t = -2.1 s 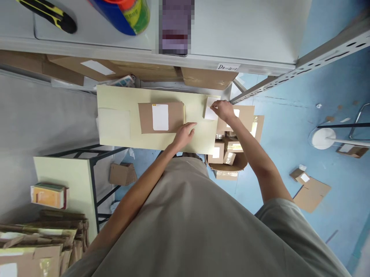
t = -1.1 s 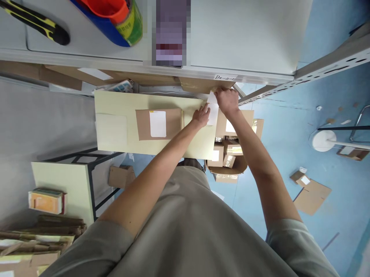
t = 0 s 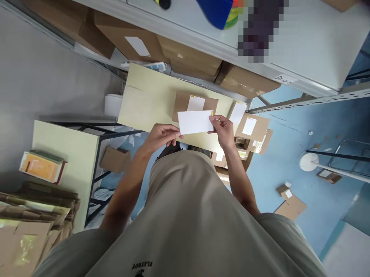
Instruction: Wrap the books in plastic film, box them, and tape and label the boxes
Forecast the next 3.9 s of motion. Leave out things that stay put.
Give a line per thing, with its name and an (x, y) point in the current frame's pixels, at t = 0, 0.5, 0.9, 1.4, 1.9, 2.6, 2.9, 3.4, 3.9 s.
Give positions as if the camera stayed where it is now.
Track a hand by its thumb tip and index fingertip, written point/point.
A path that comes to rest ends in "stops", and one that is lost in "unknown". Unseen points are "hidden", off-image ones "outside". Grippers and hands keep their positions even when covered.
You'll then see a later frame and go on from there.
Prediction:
white shipping label: (195, 122) (148, 122) (147, 120) (185, 106) (179, 108) (179, 113) (188, 119) (195, 109) (195, 109)
left hand: (181, 135)/(181, 134) (147, 128)/(151, 128) (142, 122)/(144, 123) (84, 71)/(84, 74) (142, 85)/(145, 91) (177, 122)/(175, 123) (184, 124)/(182, 125) (189, 109)/(188, 111) (190, 109)/(189, 112)
right hand: (211, 117)/(210, 120) (146, 129)/(146, 127) (153, 119)/(154, 121) (186, 105)/(188, 111) (180, 115)/(180, 116) (195, 126)/(198, 126) (197, 121)/(197, 125) (202, 112)/(201, 116) (201, 114)/(200, 116)

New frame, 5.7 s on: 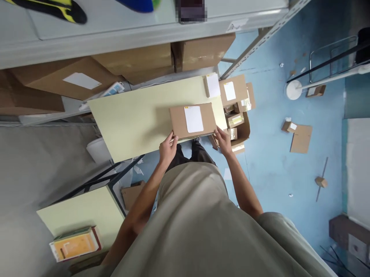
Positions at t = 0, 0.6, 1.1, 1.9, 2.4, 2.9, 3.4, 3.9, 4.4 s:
small brown cardboard box: (193, 121) (260, 129) (238, 115) (238, 113) hidden hidden hidden hidden hidden
white shipping label: (194, 119) (261, 127) (238, 114) (234, 114) hidden hidden hidden hidden hidden
thin orange book: (75, 245) (75, 245) (75, 245) (75, 245) (75, 245) (75, 245) (74, 246) (59, 246) outside
left hand: (179, 137)/(176, 131) (249, 141)/(245, 138) (231, 130)/(227, 125) (221, 143)/(219, 140) (101, 245)/(111, 222) (76, 268)/(73, 266) (79, 253)/(75, 255) (43, 274)/(26, 276) outside
right hand: (220, 133)/(217, 128) (278, 136)/(273, 134) unknown

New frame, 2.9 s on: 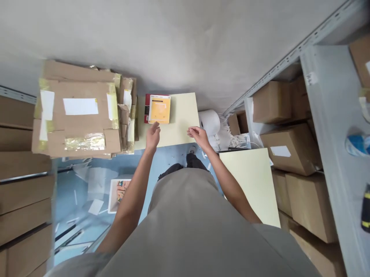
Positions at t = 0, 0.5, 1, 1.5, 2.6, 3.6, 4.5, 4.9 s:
thin orange book: (160, 109) (160, 109) (174, 112) (178, 106) (265, 180) (289, 193) (291, 201) (287, 198)
left hand: (160, 129)/(158, 122) (157, 117)/(155, 112) (166, 109)/(168, 99) (163, 98)/(164, 105) (270, 184)/(262, 178) (295, 194)/(284, 189) (300, 201)/(294, 191) (302, 204)/(289, 198)
right hand: (189, 128)/(189, 130) (173, 119)/(173, 120) (178, 113)/(178, 114) (188, 100)/(196, 94) (290, 204)/(281, 192) (317, 217)/(300, 204) (321, 225)/(300, 217) (317, 229)/(303, 214)

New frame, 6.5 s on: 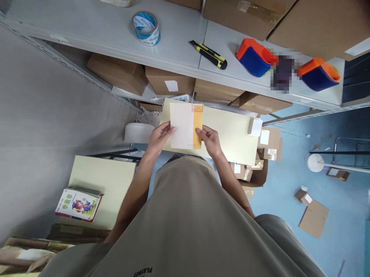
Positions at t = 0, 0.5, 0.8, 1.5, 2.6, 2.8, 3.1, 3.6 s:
thin orange book: (186, 126) (189, 130) (189, 131) (189, 126) (175, 114) (174, 110) stops
left hand: (176, 129)/(174, 124) (176, 130)/(175, 130) (175, 130)/(172, 131) (174, 124)/(175, 127) (168, 120)/(167, 120) (168, 122)/(166, 119) (154, 135)/(157, 138) (147, 143)/(149, 142)
right hand: (198, 129)/(193, 128) (201, 131)/(201, 131) (205, 132)/(202, 134) (203, 128)/(198, 132) (179, 118)/(179, 119) (181, 120)/(181, 120) (178, 125)/(177, 124) (167, 125)/(169, 117)

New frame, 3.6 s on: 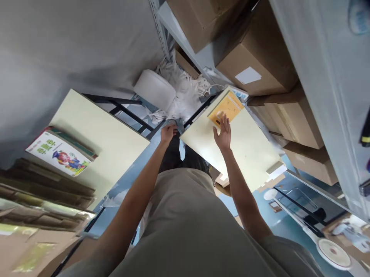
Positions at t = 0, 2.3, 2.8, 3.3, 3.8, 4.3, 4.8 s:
translucent plastic wrapping film: (179, 104) (167, 100) (139, 92) hidden hidden (262, 171) (227, 151)
left hand: (174, 126)/(175, 126) (165, 103)/(169, 104) (119, 105)/(128, 106) unknown
right hand: (213, 127)/(219, 117) (177, 82)/(178, 85) (140, 54)/(148, 77) unknown

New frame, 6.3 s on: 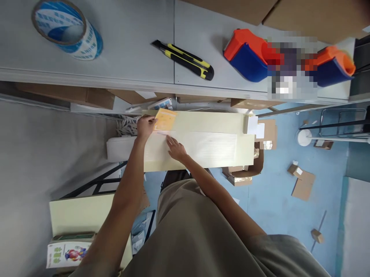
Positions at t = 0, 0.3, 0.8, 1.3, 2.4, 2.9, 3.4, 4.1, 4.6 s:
thin orange book: (165, 120) (201, 132) (215, 153) (213, 152) hidden (218, 142) (217, 142) (222, 139) (208, 144)
translucent plastic wrapping film: (188, 150) (188, 150) (188, 150) (188, 150) (189, 151) (190, 152) (185, 153) (189, 155) (180, 154)
left hand: (157, 120)/(157, 120) (194, 134)/(193, 133) (211, 152)/(210, 152) (210, 156)/(209, 148) unknown
right hand: (169, 151)/(165, 140) (194, 142)/(200, 131) (223, 156)/(225, 158) (221, 155)/(223, 157) (231, 135)/(230, 135) (230, 142)/(230, 144) (229, 145)/(227, 145) (229, 145)/(231, 142) (215, 146)/(218, 146)

